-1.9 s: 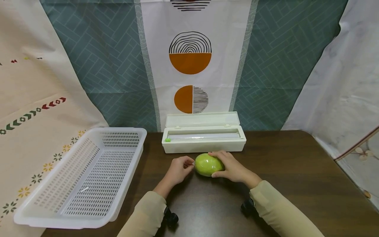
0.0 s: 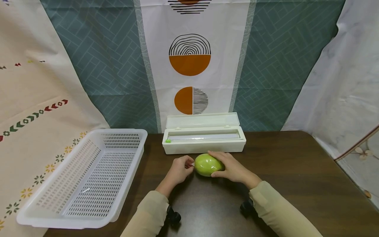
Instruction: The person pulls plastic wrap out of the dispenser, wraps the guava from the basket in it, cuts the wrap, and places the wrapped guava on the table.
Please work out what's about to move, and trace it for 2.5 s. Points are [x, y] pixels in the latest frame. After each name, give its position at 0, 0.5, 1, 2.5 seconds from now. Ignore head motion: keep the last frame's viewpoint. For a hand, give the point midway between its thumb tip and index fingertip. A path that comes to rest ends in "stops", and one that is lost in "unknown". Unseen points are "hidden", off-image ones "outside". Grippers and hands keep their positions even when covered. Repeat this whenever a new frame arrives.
plastic-wrapped green guava: [208, 165] [209, 165] [209, 162] [216, 164]
left hand: [192, 166] [193, 164] [195, 164] [202, 163]
right hand: [208, 164] [208, 165] [211, 162] [223, 162]

